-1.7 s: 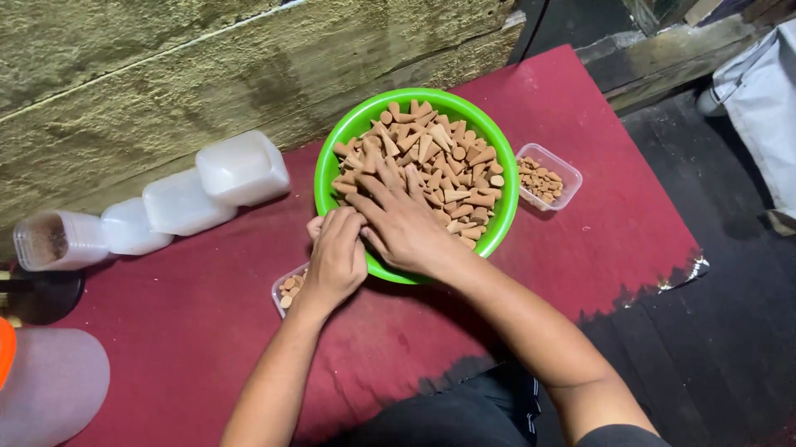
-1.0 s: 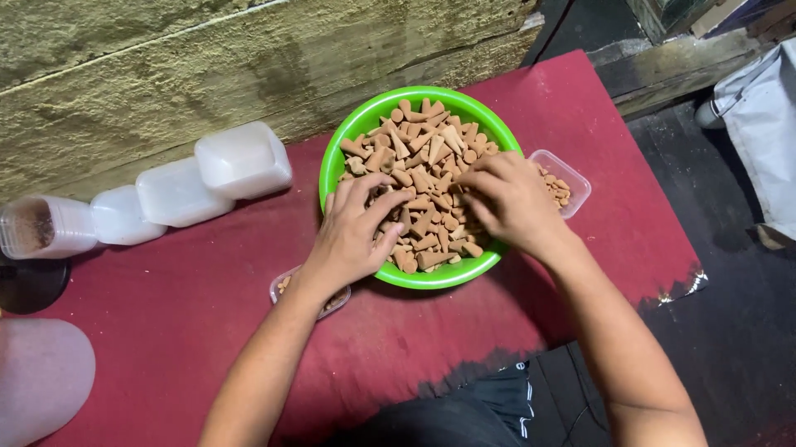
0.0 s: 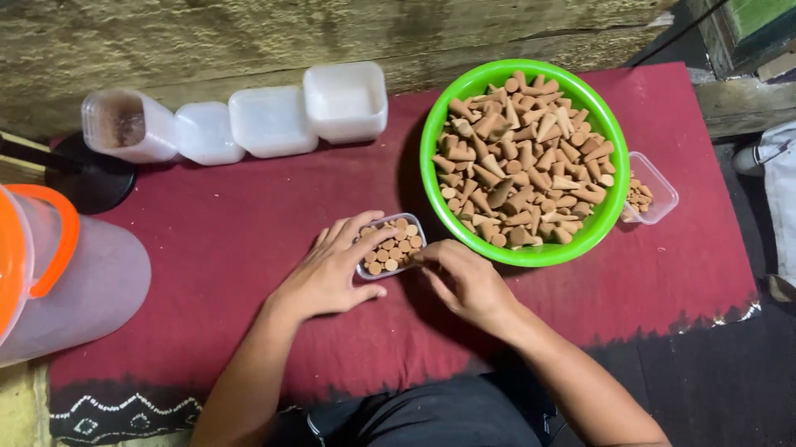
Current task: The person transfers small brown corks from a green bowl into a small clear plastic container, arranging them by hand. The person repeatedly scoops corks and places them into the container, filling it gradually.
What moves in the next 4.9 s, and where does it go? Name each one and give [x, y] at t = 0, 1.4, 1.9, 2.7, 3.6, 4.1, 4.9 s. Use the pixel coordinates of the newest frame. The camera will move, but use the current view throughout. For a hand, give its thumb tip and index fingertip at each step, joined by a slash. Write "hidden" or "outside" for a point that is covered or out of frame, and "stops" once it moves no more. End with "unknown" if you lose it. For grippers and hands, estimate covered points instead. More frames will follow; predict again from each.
left hand: [382, 299]/[396, 233] [371, 281]/[388, 233] [372, 278]/[387, 231] [454, 263]/[468, 250] [553, 159]/[545, 151] [543, 247]/[562, 219] [518, 151]/[525, 141]
right hand: [421, 269]/[413, 262] [424, 267]/[409, 262] [419, 277]/[407, 261] [574, 229]/[566, 223] [600, 175]/[591, 166] [599, 175]/[591, 169] [599, 176]/[591, 174]

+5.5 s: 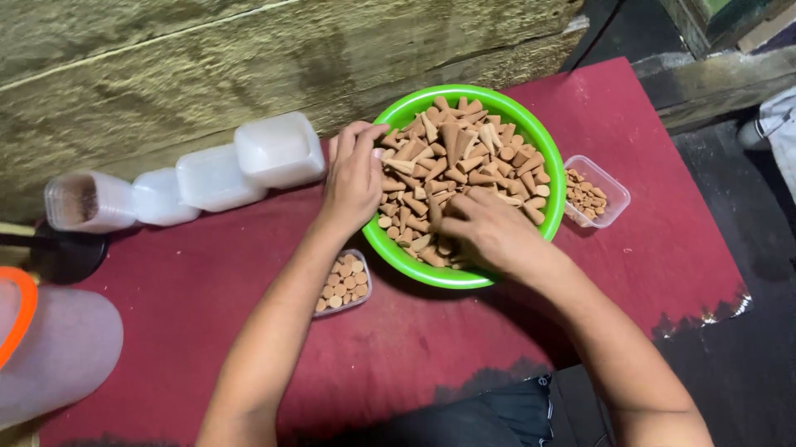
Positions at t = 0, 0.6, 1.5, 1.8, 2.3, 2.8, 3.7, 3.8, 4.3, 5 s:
left hand: [373, 152]/[386, 130] [296, 251]/[309, 235] [273, 276]/[302, 261] [277, 277]/[302, 262] [282, 277]/[303, 264] [283, 277]/[304, 264] stops
right hand: [461, 226]/[445, 230] [415, 262]/[407, 253] [310, 297]/[301, 294] [307, 298]/[311, 299] [293, 313]/[299, 312] [291, 315]/[295, 308] [296, 315]/[298, 310] [299, 314]/[300, 310] [303, 311]/[297, 311] [299, 312]/[298, 303]

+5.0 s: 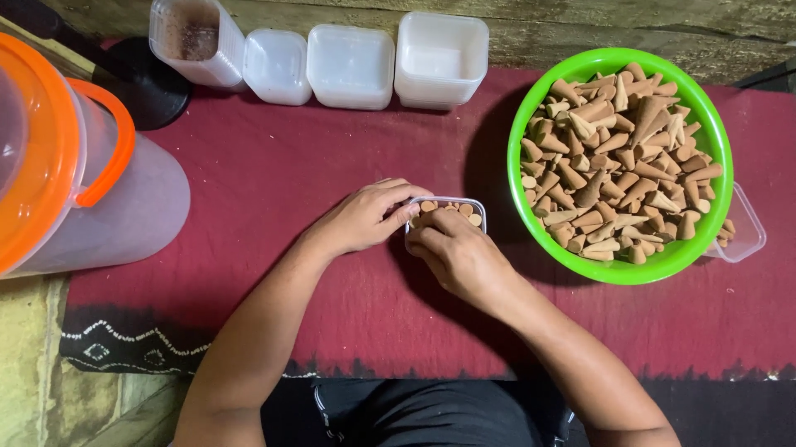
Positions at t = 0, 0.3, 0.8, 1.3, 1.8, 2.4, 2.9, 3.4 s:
small clear plastic container of upright corks: [445, 223] [445, 224] [444, 225] [434, 230] [399, 219] stops
left hand: [417, 206]/[434, 199] [412, 206]/[431, 197] [415, 206]/[432, 199] [421, 209]/[436, 198] [566, 241]/[577, 230] [621, 216]/[645, 200] [649, 208]/[647, 198] [665, 213]/[664, 197]
right hand: [410, 248]/[410, 238] [414, 249]/[419, 242] [409, 247]/[417, 243] [479, 273]/[481, 271] [745, 225]/[742, 214] [707, 209]/[709, 188] [700, 217]/[701, 202] [699, 240]/[704, 236]

